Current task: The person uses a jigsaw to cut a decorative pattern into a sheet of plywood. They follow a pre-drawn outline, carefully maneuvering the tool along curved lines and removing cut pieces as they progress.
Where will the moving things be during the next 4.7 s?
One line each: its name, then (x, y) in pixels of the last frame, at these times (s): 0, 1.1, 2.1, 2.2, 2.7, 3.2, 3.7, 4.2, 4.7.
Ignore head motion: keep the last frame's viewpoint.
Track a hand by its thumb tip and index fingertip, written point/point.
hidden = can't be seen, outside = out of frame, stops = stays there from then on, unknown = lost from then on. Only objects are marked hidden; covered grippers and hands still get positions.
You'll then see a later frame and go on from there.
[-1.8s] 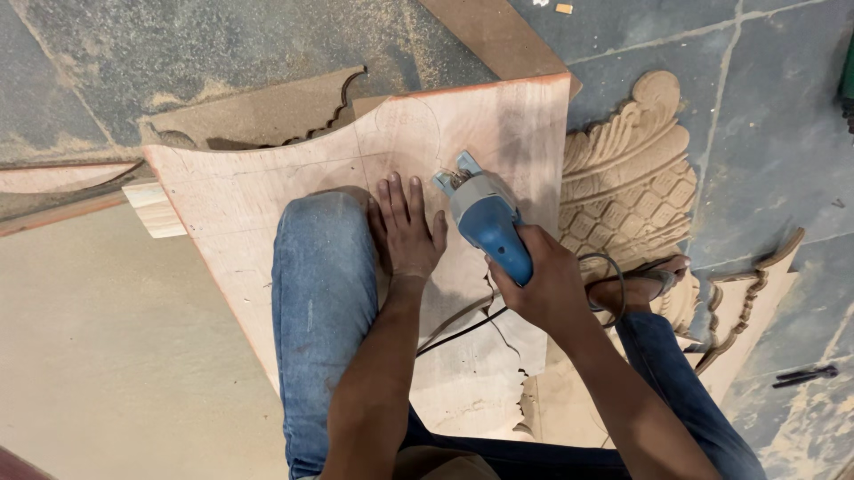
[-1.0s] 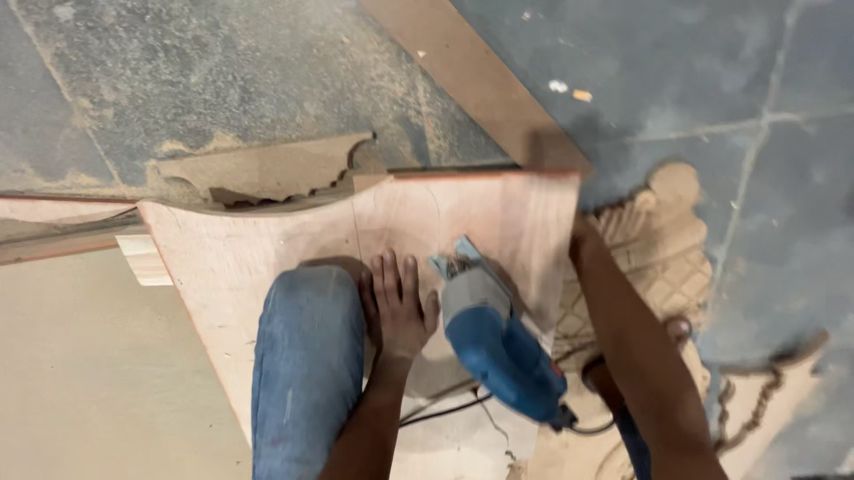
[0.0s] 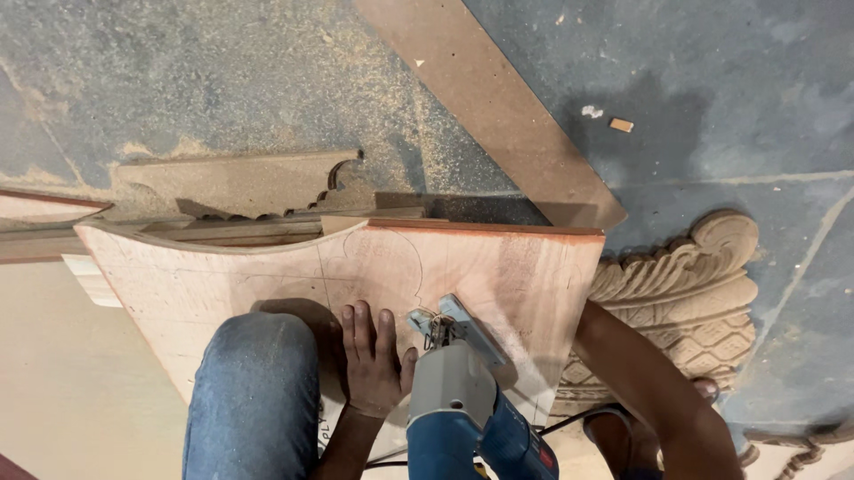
plywood sheet with printed logo: (354, 353) (350, 340) (350, 336) (353, 339) (353, 337) (357, 373) (358, 396) (363, 396) (398, 413)
left hand: (411, 348)/(383, 312) (403, 350)/(372, 314) (403, 350)/(373, 314) (403, 350)/(373, 314) (405, 348)/(373, 314) (382, 320)/(374, 295) (407, 328)/(383, 288) (417, 327)/(392, 287) (428, 310)/(410, 267)

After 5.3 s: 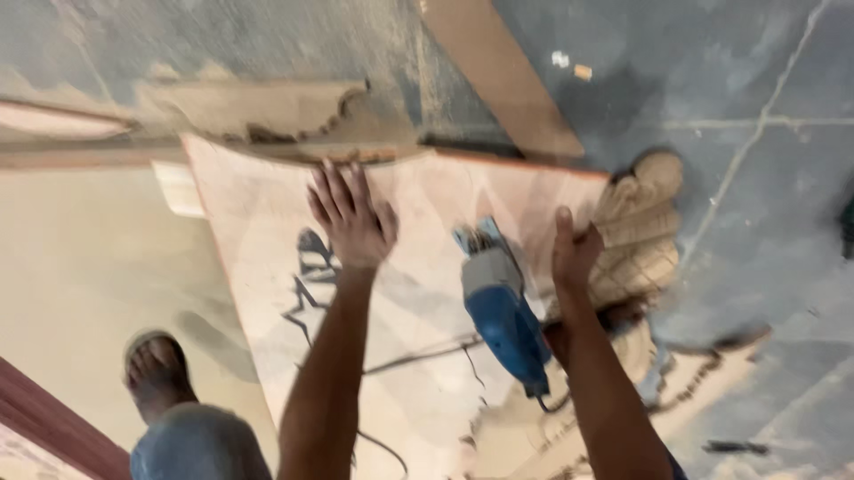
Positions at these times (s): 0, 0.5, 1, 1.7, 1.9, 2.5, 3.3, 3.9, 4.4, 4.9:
blue and grey corded jigsaw: (500, 304) (500, 304) (496, 288) (500, 288) (501, 287) (503, 283) (501, 275) stops
plywood sheet with printed logo: (394, 313) (391, 308) (387, 301) (384, 311) (384, 312) (384, 312) (385, 307) (389, 297) (383, 300) (386, 304)
left hand: (384, 200)/(354, 163) (383, 188)/(349, 150) (434, 235)/(437, 195) (438, 248)/(461, 223) (439, 248)/(461, 223) (442, 249)/(463, 224) stops
right hand: (561, 205)/(562, 226) (565, 199)/(559, 208) (534, 321)/(532, 309) (497, 333)/(515, 331) (499, 332)/(517, 331) (505, 326)/(523, 319) (509, 324)/(525, 314) (510, 317)/(526, 291) (517, 315)/(535, 295) (519, 322)/(533, 298)

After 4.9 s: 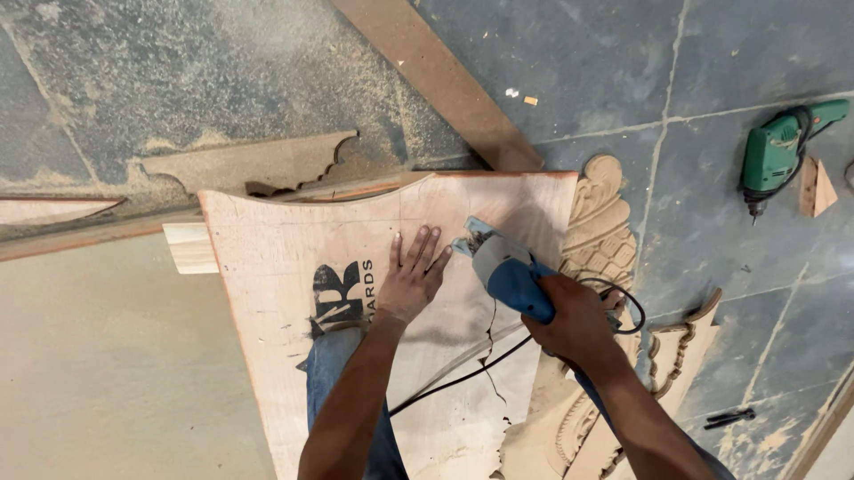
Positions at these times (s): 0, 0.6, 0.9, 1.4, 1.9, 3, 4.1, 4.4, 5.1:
right hand: (530, 314)/(536, 289) (534, 307)/(537, 282) (537, 303)/(540, 275) (537, 306)/(543, 284) (529, 311)/(537, 289) (529, 312)/(538, 291) (511, 321)/(522, 307) (517, 323)/(530, 309) (511, 326)/(526, 314)

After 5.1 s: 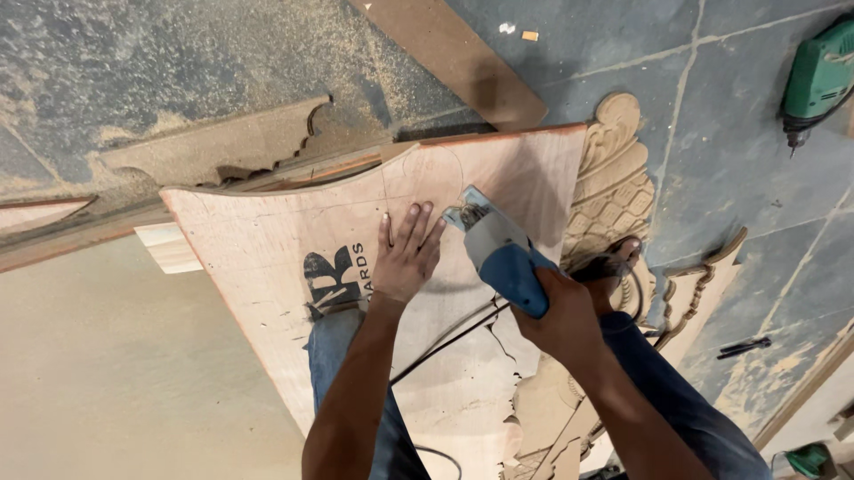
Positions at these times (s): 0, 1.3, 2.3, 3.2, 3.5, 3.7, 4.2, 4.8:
blue and grey corded jigsaw: (502, 255) (483, 260) (480, 257) (475, 251) (473, 252) (473, 253) (471, 251) (470, 247)
left hand: (439, 239)/(446, 210) (440, 238)/(447, 208) (438, 238)/(442, 206) (433, 231)/(440, 193) stops
right hand: (513, 298)/(529, 285) (480, 308)/(486, 295) (472, 303)/(483, 291) (464, 289)/(474, 286) (460, 293)/(472, 296) (459, 293)/(469, 294) (455, 290)/(464, 292) (456, 286)/(463, 287)

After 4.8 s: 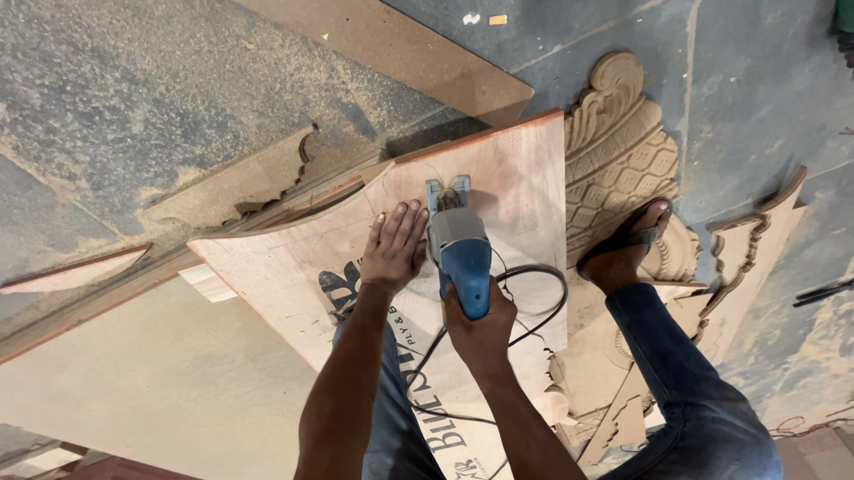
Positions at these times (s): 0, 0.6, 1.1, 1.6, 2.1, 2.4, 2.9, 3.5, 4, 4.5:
blue and grey corded jigsaw: (460, 248) (463, 245) (464, 241) (467, 237) (467, 231) (465, 228) (467, 226) (464, 217) (467, 209) (468, 199)
plywood sheet with printed logo: (408, 304) (408, 303) (407, 303) (407, 305) (405, 299) (404, 291) (405, 291) (400, 280) (401, 287) (401, 294)
left hand: (431, 232)/(432, 196) (429, 232)/(433, 197) (429, 233)/(433, 199) (430, 235)/(434, 199) (429, 229)/(424, 192) (429, 229)/(424, 190) (429, 229)/(425, 190) (429, 228)/(424, 190) (427, 226)/(419, 185) (424, 219)/(412, 177)
right hand: (450, 287)/(458, 287) (451, 285)/(461, 283) (455, 282)/(466, 281) (461, 280)/(471, 273) (463, 272)/(474, 268) (462, 268)/(474, 266) (464, 266)/(475, 265) (466, 260)/(476, 257) (473, 251)/(480, 243) (480, 243)/(486, 228)

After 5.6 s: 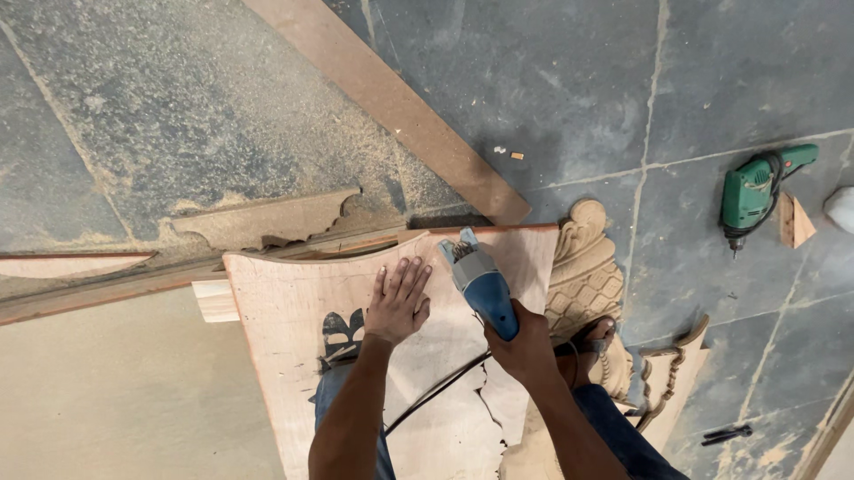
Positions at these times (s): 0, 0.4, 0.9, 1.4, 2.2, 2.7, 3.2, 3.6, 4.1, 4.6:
blue and grey corded jigsaw: (482, 283) (481, 280) (482, 280) (483, 278) (490, 270) (491, 267) stops
right hand: (488, 323)/(497, 313) (487, 318)/(497, 310) (487, 317)/(497, 314) (492, 316)/(503, 309) (510, 306)/(514, 290) (511, 304)/(516, 289) (510, 303)/(520, 294) (511, 300)/(517, 290) (512, 297)/(516, 284) (513, 295)/(516, 279)

